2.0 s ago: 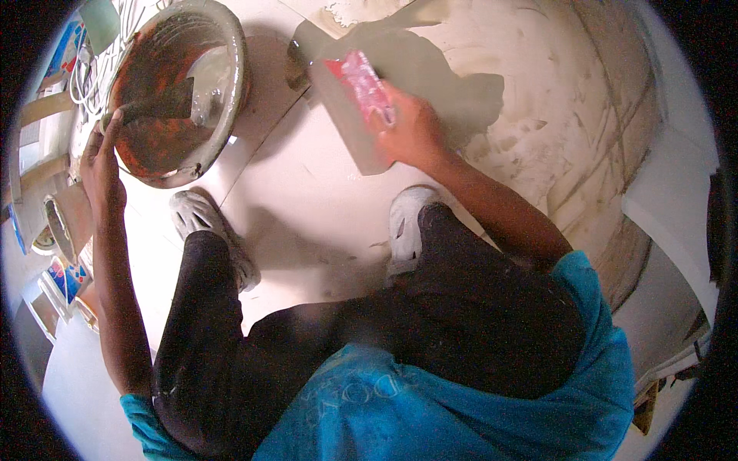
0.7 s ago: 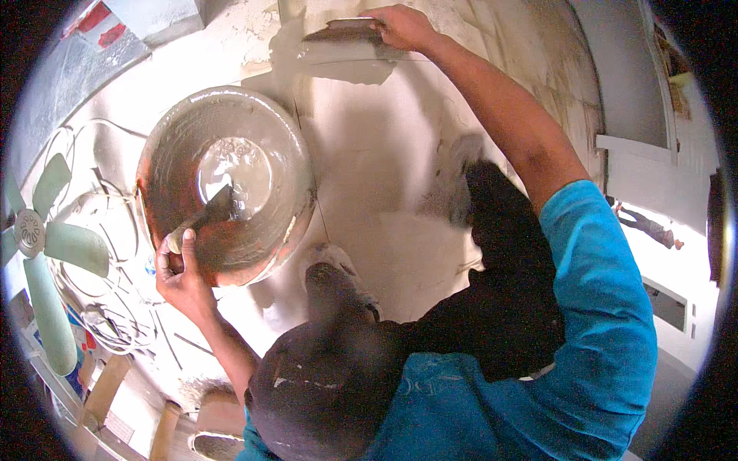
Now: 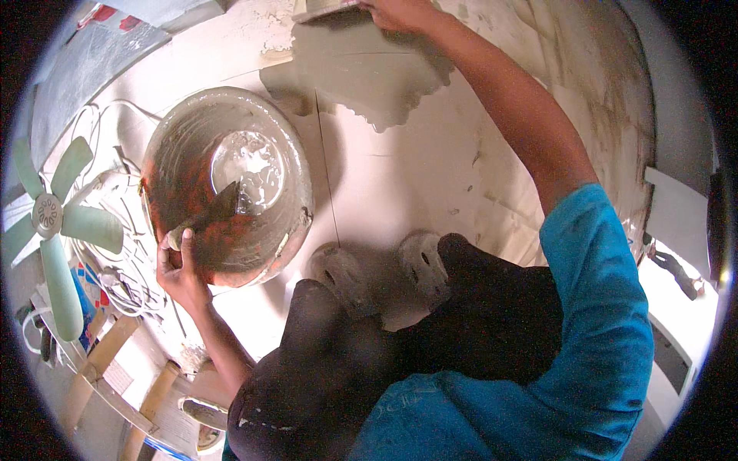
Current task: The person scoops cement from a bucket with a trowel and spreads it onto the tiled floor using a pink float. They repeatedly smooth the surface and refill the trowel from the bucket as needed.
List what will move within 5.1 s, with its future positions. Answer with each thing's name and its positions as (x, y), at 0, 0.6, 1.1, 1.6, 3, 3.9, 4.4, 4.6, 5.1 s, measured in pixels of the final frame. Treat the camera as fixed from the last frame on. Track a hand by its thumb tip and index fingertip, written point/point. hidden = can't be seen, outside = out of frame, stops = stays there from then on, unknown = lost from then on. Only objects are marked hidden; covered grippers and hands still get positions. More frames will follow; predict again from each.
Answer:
pink float: (332, 16) (387, 188) (365, 112) (415, 167) outside (374, 41) (390, 173) (383, 147) (365, 87)
right hand: (373, 3)/(357, 1) (402, 214)/(380, 191) (383, 139)/(365, 117) (432, 188)/(413, 168) (473, 7)/outside (410, 41)/(387, 31) (408, 197)/(385, 179) (402, 182)/(381, 161) (389, 106)/(364, 88)

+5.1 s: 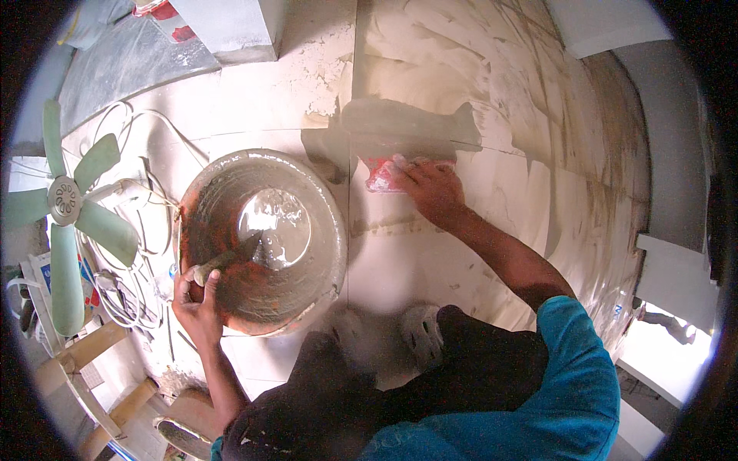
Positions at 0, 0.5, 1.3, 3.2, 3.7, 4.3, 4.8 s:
pink float: (394, 165) (469, 187) (426, 75) outside (370, 42) (317, 87) (364, 126)
orange bucket of wet cement: (263, 242) (261, 243) (250, 251) (261, 260) (255, 254) (254, 251) (255, 246)
small cement-covered putty knife: (231, 256) (233, 257) (229, 271) (240, 283) (236, 277) stops
left hand: (213, 274)/(205, 266) (214, 270)/(207, 264) (203, 296)/(201, 292) (215, 312)/(210, 308) (210, 305)/(204, 300) (219, 300)/(211, 296) (218, 296)/(210, 291)
right hand: (413, 186)/(394, 166) (487, 210)/(475, 191) (442, 92)/(430, 79) outside (399, 33)/(393, 30) (354, 63)/(334, 65) (390, 102)/(375, 111)

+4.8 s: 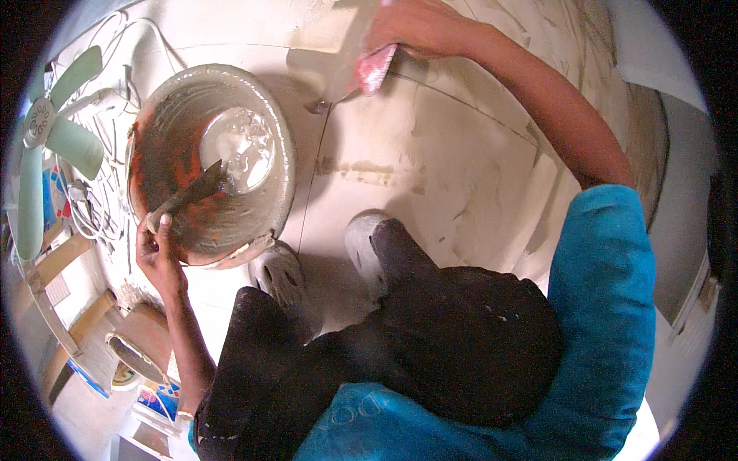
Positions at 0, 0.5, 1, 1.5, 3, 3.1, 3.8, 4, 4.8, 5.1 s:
pink float: (360, 58) outside (392, 34) hidden (356, 92) (372, 94) (370, 165) (380, 129) (423, 134) (404, 184)
small cement-covered putty knife: (191, 194) (192, 194) (190, 192) (191, 192) (190, 191) (189, 192) (189, 192) (189, 190) (190, 190) (177, 197)
right hand: (397, 38)/(377, 44) outside (436, 35)/(426, 30) outside (368, 88)/(378, 76) (385, 93)/(394, 81) (357, 199)/(351, 170) (363, 164)/(362, 132) (435, 170)/(420, 140) (394, 209)/(384, 186)

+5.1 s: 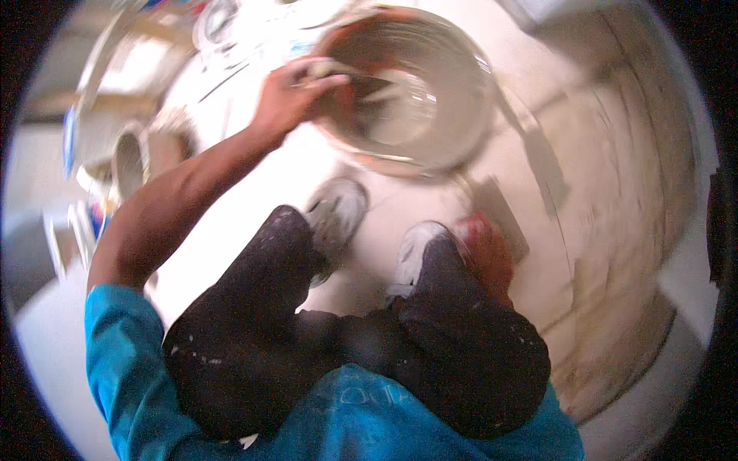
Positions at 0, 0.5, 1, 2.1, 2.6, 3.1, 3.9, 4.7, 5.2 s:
pink float: (487, 225) (477, 213) hidden hidden hidden hidden hidden hidden hidden
orange bucket of wet cement: (401, 95) (164, 174) (118, 239) (142, 215) (139, 219) (138, 223) (134, 227) (134, 226) (129, 231)
small cement-covered putty knife: (352, 78) (143, 209) hidden (136, 225) (135, 229) (137, 234) (129, 239) (133, 240) (127, 244)
cement-stained orange water bucket: (148, 159) (148, 159) (148, 159) (130, 175) (97, 205) (98, 201) (90, 250) (102, 190) (178, 106)
left hand: (342, 82)/(334, 74) (125, 214)/(128, 199) (100, 266)/(103, 265) (131, 229)/(131, 227) (130, 228)/(130, 229) (131, 235)/(132, 237) (127, 238)/(127, 238) (127, 235)/(126, 237) (120, 244)/(125, 244)
right hand: (467, 237)/(471, 216) (433, 237)/(426, 215) (211, 144)/(217, 123) (111, 148)/(119, 118) (75, 175)/(70, 158) (72, 164)/(68, 167) (68, 224)/(71, 223) (67, 152)/(65, 146) (181, 110)/(186, 76)

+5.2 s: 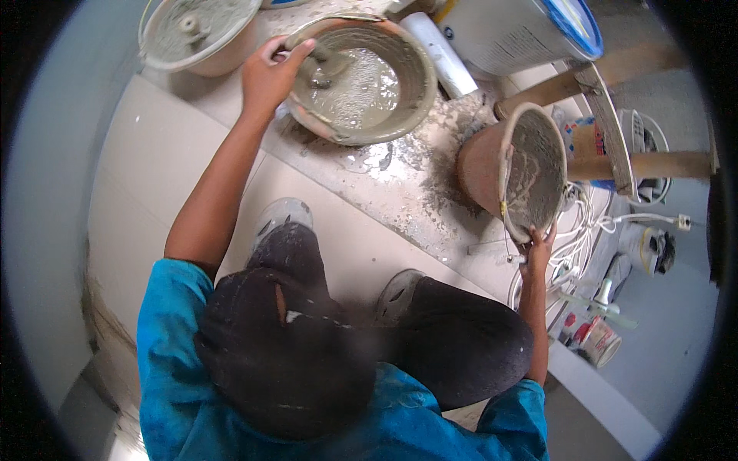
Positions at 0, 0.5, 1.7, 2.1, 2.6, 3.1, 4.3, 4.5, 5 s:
small cement-covered putty knife: (314, 63) (314, 76) (340, 74) (347, 76) (331, 72) (330, 74) (309, 65) (305, 76) (326, 63)
wooden-handled trowel: (191, 28) (191, 28) (230, 20) (231, 23) (237, 17) outside (421, 92) outside outside
left hand: (318, 48)/(301, 46) (327, 72)/(312, 62) (342, 83)/(336, 70) (348, 86)/(340, 69) (337, 79)/(326, 68) (333, 82)/(324, 69) (318, 68)/(301, 60) (317, 77)/(303, 66) (331, 75)/(319, 57)
right hand: (536, 228)/(554, 220) (224, 11)/outside (238, 23)/(248, 6) (229, 24)/(248, 10) (235, 18)/(254, 10) outside (437, 135)/(435, 97) (365, 46)/(382, 9) (337, 70)/(319, 26)

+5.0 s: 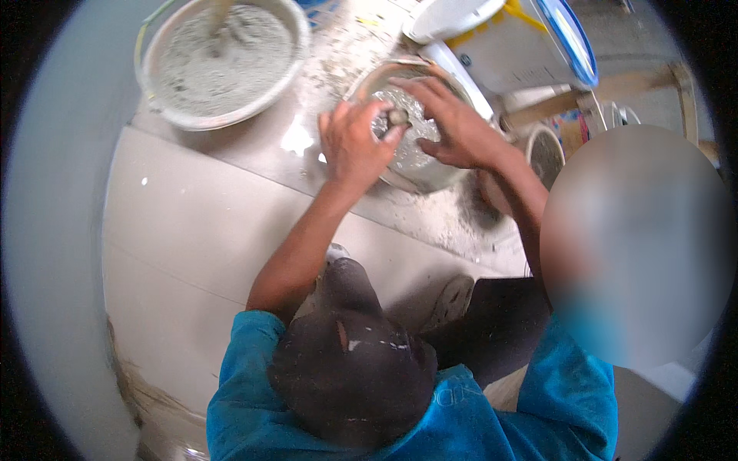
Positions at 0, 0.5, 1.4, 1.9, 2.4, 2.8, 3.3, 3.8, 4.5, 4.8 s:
small cement-covered putty knife: (395, 118) (430, 104) (415, 143) (437, 120) (453, 168) hidden hidden hidden (405, 130) (413, 129)
left hand: (402, 130)/(387, 110) (389, 145)/(350, 135) (379, 162)/(367, 146) (380, 159)/(369, 144) (384, 158)/(372, 141) (353, 132)/(343, 131) (343, 119)/(330, 118) (358, 125)/(340, 116) (396, 146)/(392, 108) (406, 142)/(405, 120)
right hand: (415, 130)/(398, 83) (426, 104)/(436, 95) (414, 143)/(421, 139) (444, 119)/(446, 107) (476, 172)/(482, 168) (414, 141)/(413, 137) (400, 112)/(399, 110) (406, 117)/(403, 112) (407, 131)/(415, 117) (364, 44)/(351, 17)

